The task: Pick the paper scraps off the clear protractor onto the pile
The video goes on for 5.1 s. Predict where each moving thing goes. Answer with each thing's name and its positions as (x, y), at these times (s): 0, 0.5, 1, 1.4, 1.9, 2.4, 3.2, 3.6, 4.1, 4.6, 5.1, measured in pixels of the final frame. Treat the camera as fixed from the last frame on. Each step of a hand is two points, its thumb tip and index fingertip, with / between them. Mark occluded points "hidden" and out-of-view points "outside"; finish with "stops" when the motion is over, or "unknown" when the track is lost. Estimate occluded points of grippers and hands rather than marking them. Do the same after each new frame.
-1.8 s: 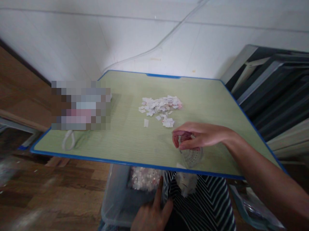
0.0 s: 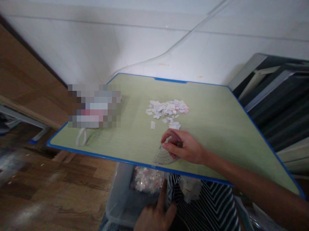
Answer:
clear plastic protractor: (166, 152) (167, 141) (171, 126) (166, 124) (181, 130) (205, 157) (194, 131) (189, 122) (196, 123) (195, 121) (189, 119)
rectangular white paper scrap: (153, 125) (153, 125) (153, 125) (153, 125) (168, 139) (203, 175) hidden hidden hidden hidden hidden
right hand: (162, 148)/(164, 146) (166, 132)/(168, 132) (170, 120)/(173, 122) (166, 118)/(169, 121) (175, 126)/(181, 128) (193, 155)/(198, 152) (186, 125)/(192, 129) (187, 114)/(192, 119) (189, 116)/(196, 121) (191, 118)/(197, 121) (187, 114)/(192, 119)

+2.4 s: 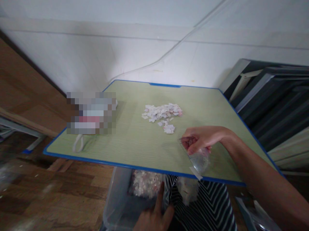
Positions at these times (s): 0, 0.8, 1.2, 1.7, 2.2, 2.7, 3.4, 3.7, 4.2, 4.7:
clear plastic protractor: (198, 157) (187, 132) (182, 124) (188, 125) (188, 123) (182, 121) (187, 133) (195, 134) (189, 133) (179, 145)
right hand: (187, 155)/(192, 152) (179, 127)/(185, 131) (180, 117)/(185, 121) (182, 119)/(188, 123) (184, 120)/(190, 123) (180, 117)/(185, 121) (181, 131)/(188, 133) (190, 134)/(194, 134) (185, 132)/(188, 132) (174, 142)/(177, 141)

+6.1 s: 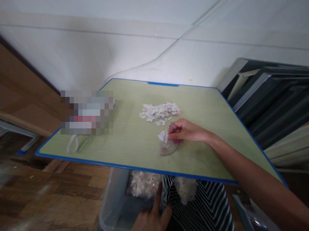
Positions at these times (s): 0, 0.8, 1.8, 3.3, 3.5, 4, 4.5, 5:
clear plastic protractor: (170, 142) (164, 142) (156, 155) (181, 135) (184, 129) (188, 129) (190, 125) (191, 134)
square white paper scrap: hidden hidden hidden hidden hidden (170, 135) (177, 135) (175, 143)
right hand: (166, 141)/(170, 140) (160, 136)/(166, 138) (151, 157)/(160, 155) (174, 128)/(185, 132) (178, 123)/(189, 128) (181, 122)/(190, 127) (184, 120)/(193, 125) (183, 128)/(195, 131)

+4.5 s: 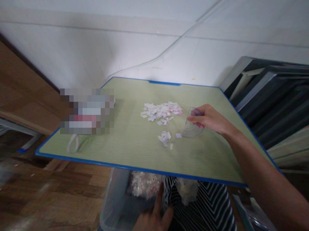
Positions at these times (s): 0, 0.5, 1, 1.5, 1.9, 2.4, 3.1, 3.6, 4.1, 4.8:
clear plastic protractor: (192, 125) (194, 134) (193, 127) (192, 128) (190, 131) (200, 143) (204, 160) (193, 125) (192, 146) (181, 139)
square white paper scrap: (179, 135) (177, 143) (177, 143) (177, 143) (177, 143) (177, 143) (203, 183) hidden hidden hidden
right hand: (187, 119)/(195, 125) (185, 128)/(197, 131) (186, 120)/(196, 125) (185, 121)/(196, 127) (184, 124)/(194, 129) (189, 136)/(202, 138) (191, 160)/(203, 154) (186, 121)/(196, 124) (183, 144)/(193, 144) (175, 131)/(186, 135)

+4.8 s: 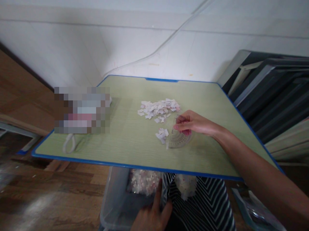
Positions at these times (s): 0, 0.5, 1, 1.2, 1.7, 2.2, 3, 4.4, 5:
clear plastic protractor: (179, 135) (179, 134) (195, 154) (202, 155) (202, 154) (183, 114) (177, 137) (165, 139) (170, 142)
right hand: (173, 128)/(184, 132) (173, 128)/(183, 132) (184, 150)/(194, 146) (191, 154)/(200, 149) (192, 156)/(199, 152) (180, 107)/(187, 112) (171, 132)/(180, 133) (160, 133)/(169, 138) (164, 137)/(175, 140)

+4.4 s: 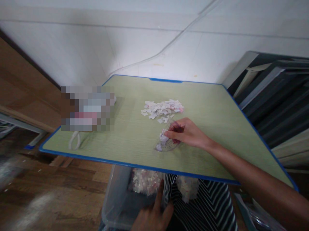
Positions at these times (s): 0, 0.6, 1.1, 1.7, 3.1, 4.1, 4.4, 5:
clear plastic protractor: (168, 140) (173, 143) (165, 147) (165, 154) (185, 135) (181, 140) (181, 141) (197, 146)
square white paper scrap: hidden hidden hidden hidden (163, 148) (163, 148) (168, 153) (207, 177)
right hand: (163, 134)/(172, 139) (167, 137)/(178, 141) (160, 141)/(170, 147) (158, 146)/(169, 150) (177, 127)/(188, 133) (175, 134)/(186, 136) (173, 135)/(184, 138) (187, 142)/(197, 141)

